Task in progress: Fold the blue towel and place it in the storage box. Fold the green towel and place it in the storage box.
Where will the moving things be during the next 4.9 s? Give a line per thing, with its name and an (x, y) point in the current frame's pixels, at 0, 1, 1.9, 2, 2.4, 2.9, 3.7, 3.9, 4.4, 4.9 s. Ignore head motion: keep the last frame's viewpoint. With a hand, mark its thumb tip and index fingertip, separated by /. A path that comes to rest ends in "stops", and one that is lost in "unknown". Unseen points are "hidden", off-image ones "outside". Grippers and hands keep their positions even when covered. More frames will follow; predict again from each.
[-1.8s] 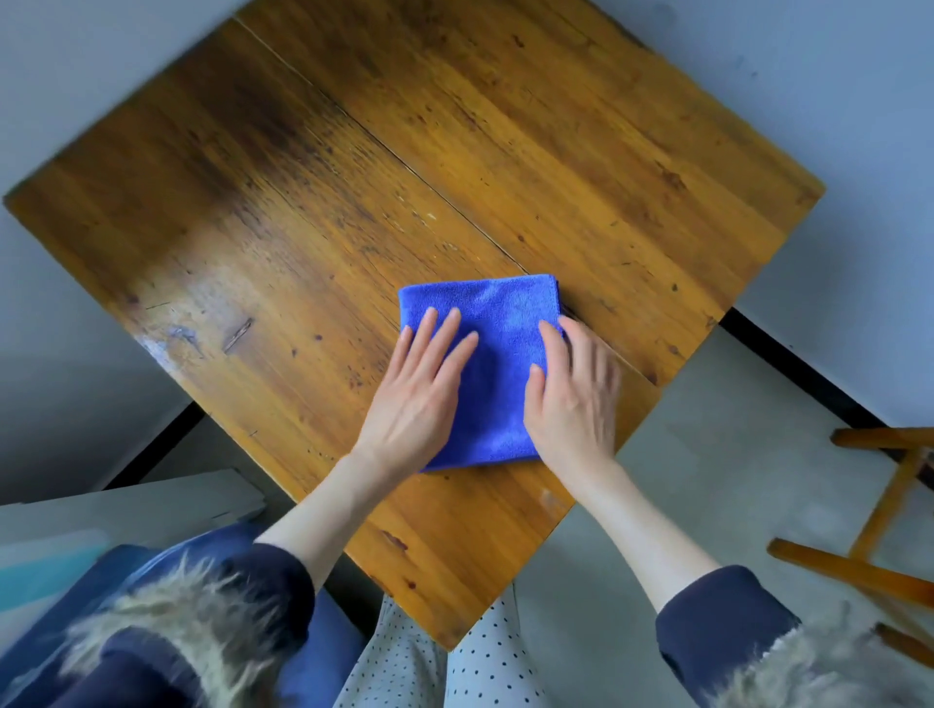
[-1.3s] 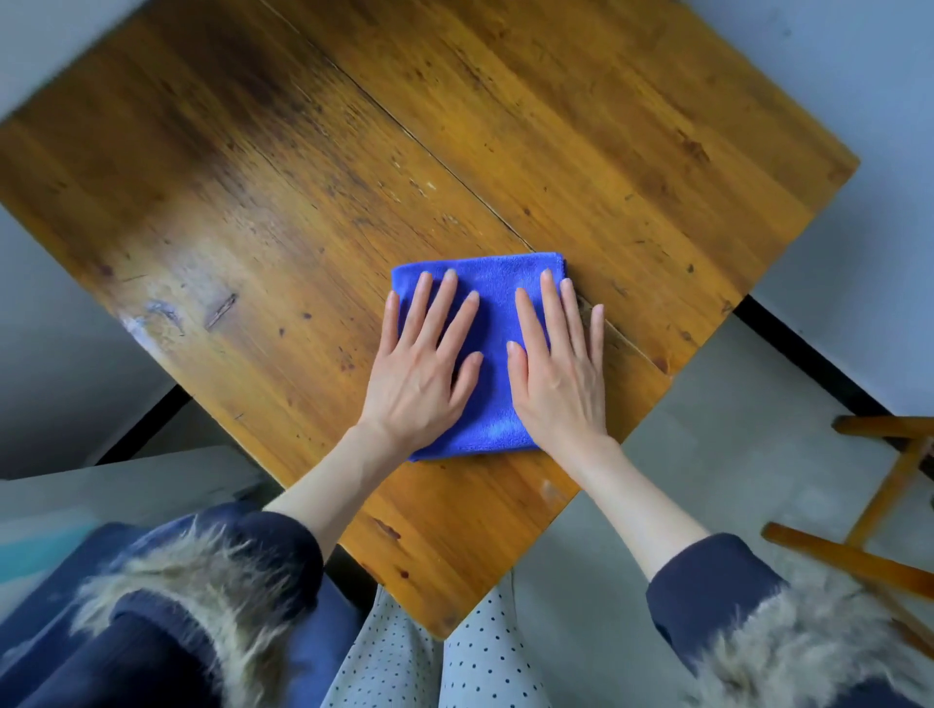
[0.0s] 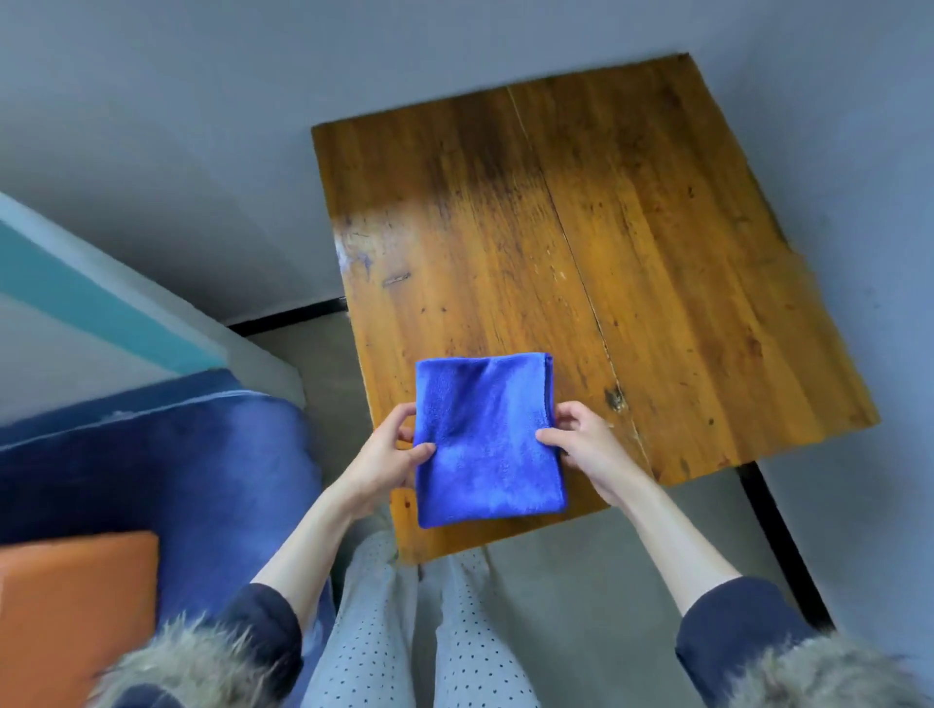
folded blue towel: (487, 438) outside outside outside outside outside outside outside hidden hidden
left hand: (432, 442)/(435, 409) outside outside outside outside outside outside outside outside unknown
right hand: (534, 431)/(540, 415) outside (5, 691)/(13, 674) (6, 685)/(10, 670) (64, 699)/outside outside outside outside outside unknown

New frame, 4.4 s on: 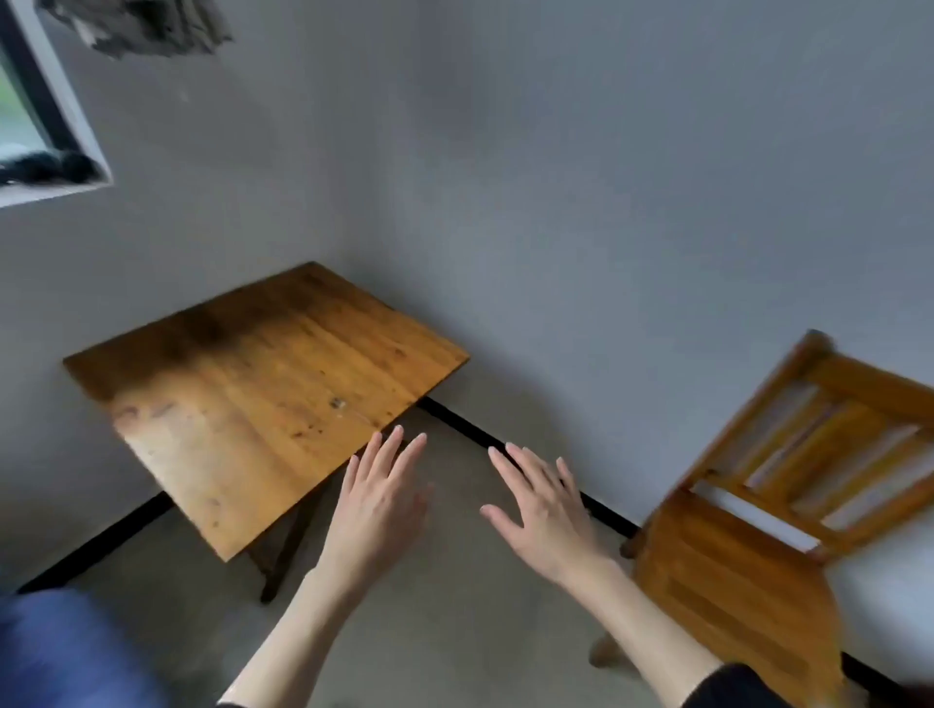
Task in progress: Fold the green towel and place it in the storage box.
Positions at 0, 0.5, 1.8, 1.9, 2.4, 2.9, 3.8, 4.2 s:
left hand: (429, 480)/(420, 425) (900, 599)/(908, 544) outside outside outside outside outside outside
right hand: (484, 499)/(493, 440) outside outside outside outside outside outside outside

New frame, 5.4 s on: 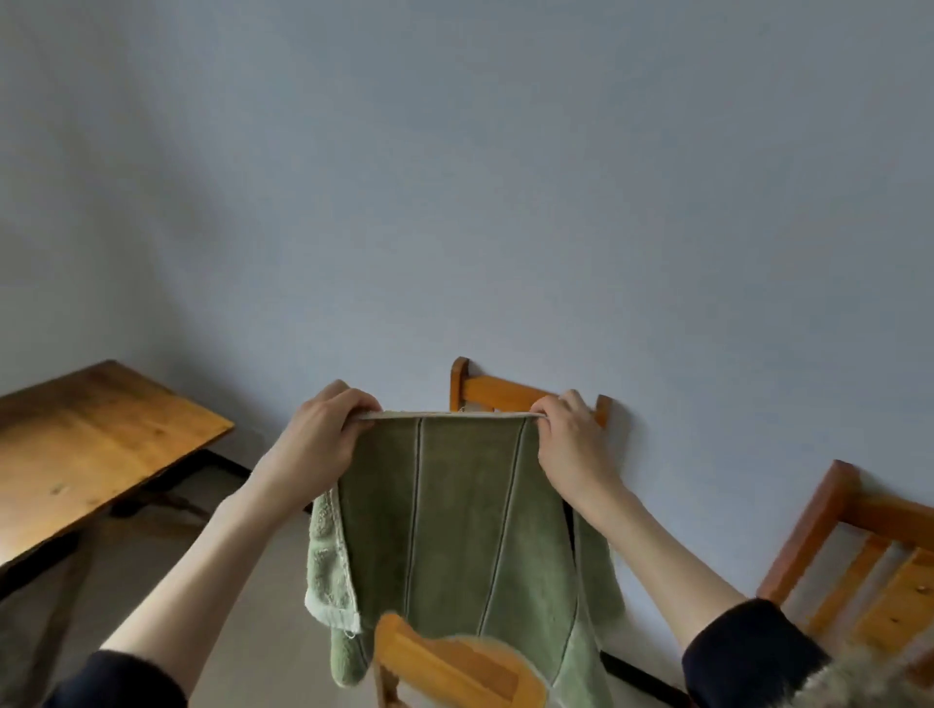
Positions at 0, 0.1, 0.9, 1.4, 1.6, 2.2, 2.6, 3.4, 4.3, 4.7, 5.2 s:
green striped towel: (460, 528) (388, 503) outside outside outside outside outside outside outside outside outside
left hand: (363, 411)/(378, 407) (266, 402)/(287, 398) outside outside outside outside outside outside outside outside (83, 459)/(84, 446)
right hand: (541, 413)/(532, 414) (464, 386)/(466, 409) (78, 335)/(95, 342) (46, 350)/(48, 353) (39, 367)/(44, 374) (43, 365)/(51, 369) (42, 409)/(49, 407) outside outside (35, 458)/(38, 453) (148, 434)/(139, 429)

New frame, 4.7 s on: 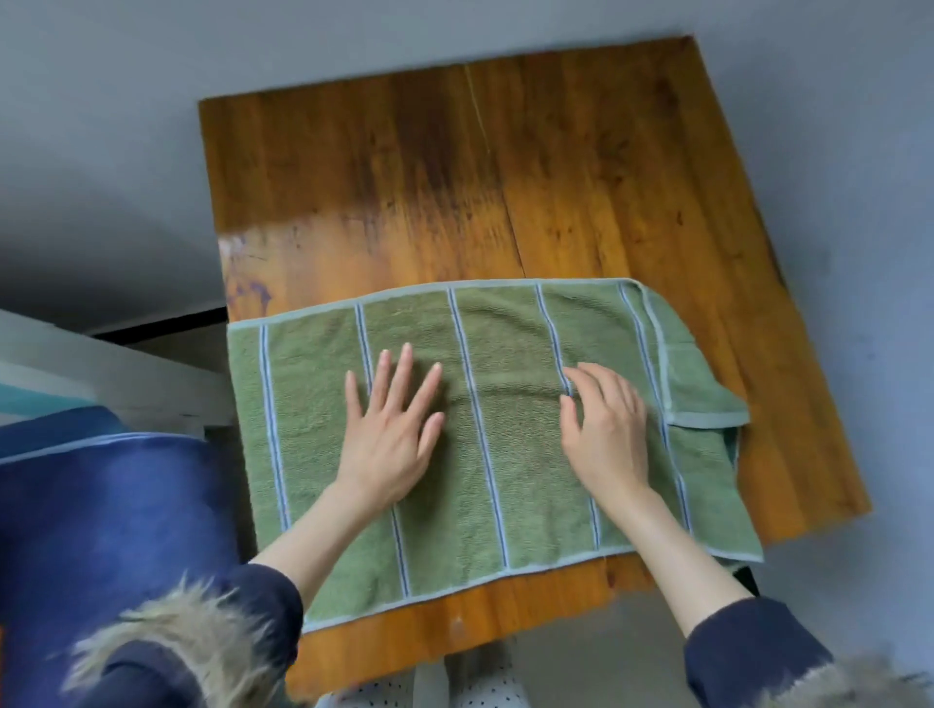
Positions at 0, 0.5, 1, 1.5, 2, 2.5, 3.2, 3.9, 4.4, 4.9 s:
green striped towel: (489, 438) (487, 425) (556, 420) (551, 421) (539, 415) (529, 416) (551, 417) (576, 412) (652, 415) (734, 469)
left hand: (440, 412)/(435, 362) (620, 423)/(626, 375) (620, 429)/(618, 376) (622, 427)/(620, 376) (618, 428)/(620, 377) (618, 428)/(618, 376) (637, 434)/(641, 384) (738, 414)/(755, 405) (866, 438)/(849, 432) (813, 276)/(824, 296)
right hand: (568, 396)/(569, 369) (727, 420)/(709, 377) (811, 313)/(815, 302) (758, 329)/(773, 363) (796, 282)/(781, 272) (697, 304)/(714, 264) (759, 451)/(778, 416) (812, 466)/(833, 479) (881, 465)/(867, 462) outside

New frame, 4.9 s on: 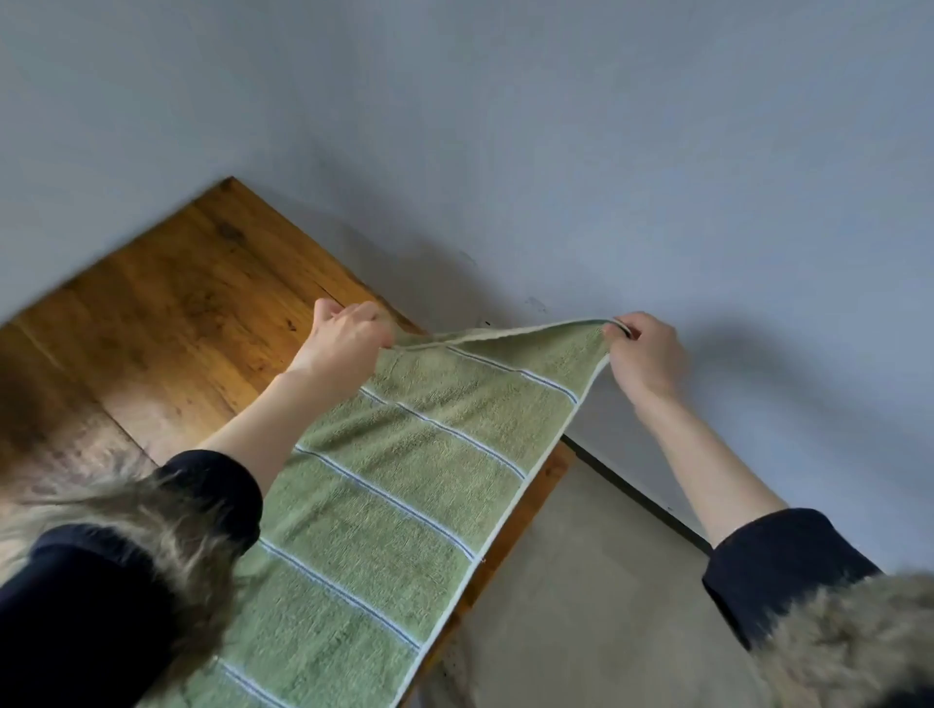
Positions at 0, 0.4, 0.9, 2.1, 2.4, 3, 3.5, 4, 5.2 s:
green striped towel: (372, 547) (382, 545) (412, 530) (368, 500) (290, 464) (165, 707) (260, 642) (291, 607) (289, 604)
left hand: (361, 336)/(388, 340) (452, 355)/(451, 315) (406, 306)/(412, 305) (286, 258)/(294, 257) outside/(34, 78) outside outside outside outside
right hand: (610, 322)/(602, 328) (566, 331)/(557, 331) (603, 286)/(598, 313) (579, 184)/(578, 220) (499, 4)/(491, 51) (414, 508)/(403, 495) outside outside outside

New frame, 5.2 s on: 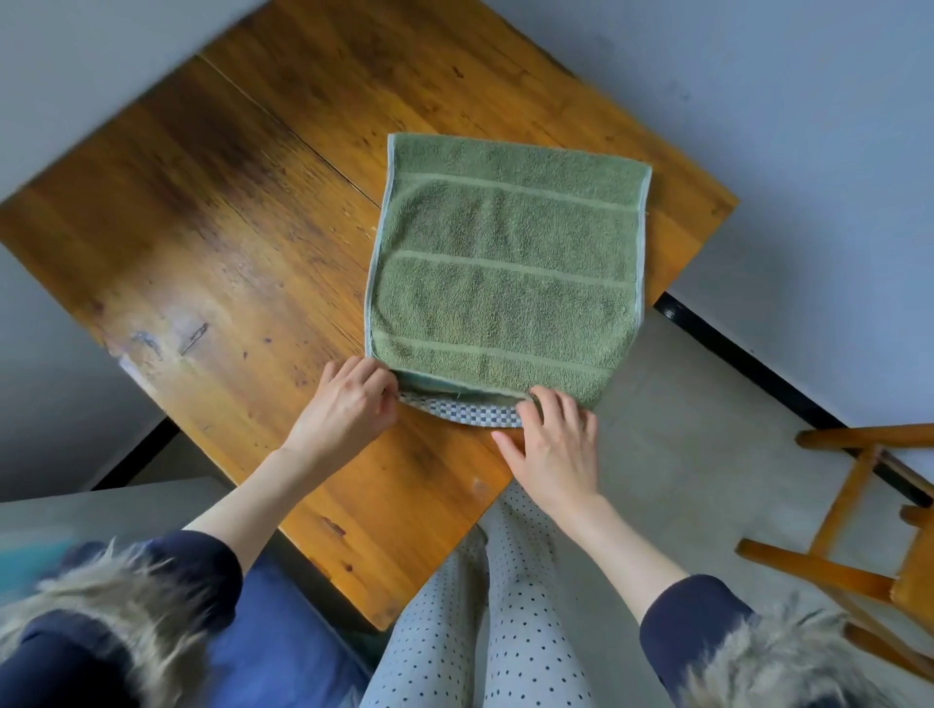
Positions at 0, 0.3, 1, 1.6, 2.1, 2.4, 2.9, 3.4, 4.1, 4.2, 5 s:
green striped towel: (508, 274) (519, 255) (359, 218) (222, 11) (251, 153) (260, 143) (177, 52) (267, 193) (310, 183) (343, 283) (407, 379)
left hand: (383, 394)/(383, 397) (408, 307)/(410, 303) unknown
right hand: (502, 432)/(527, 416) (545, 390)/(555, 389) (719, 156)/(708, 166) unknown

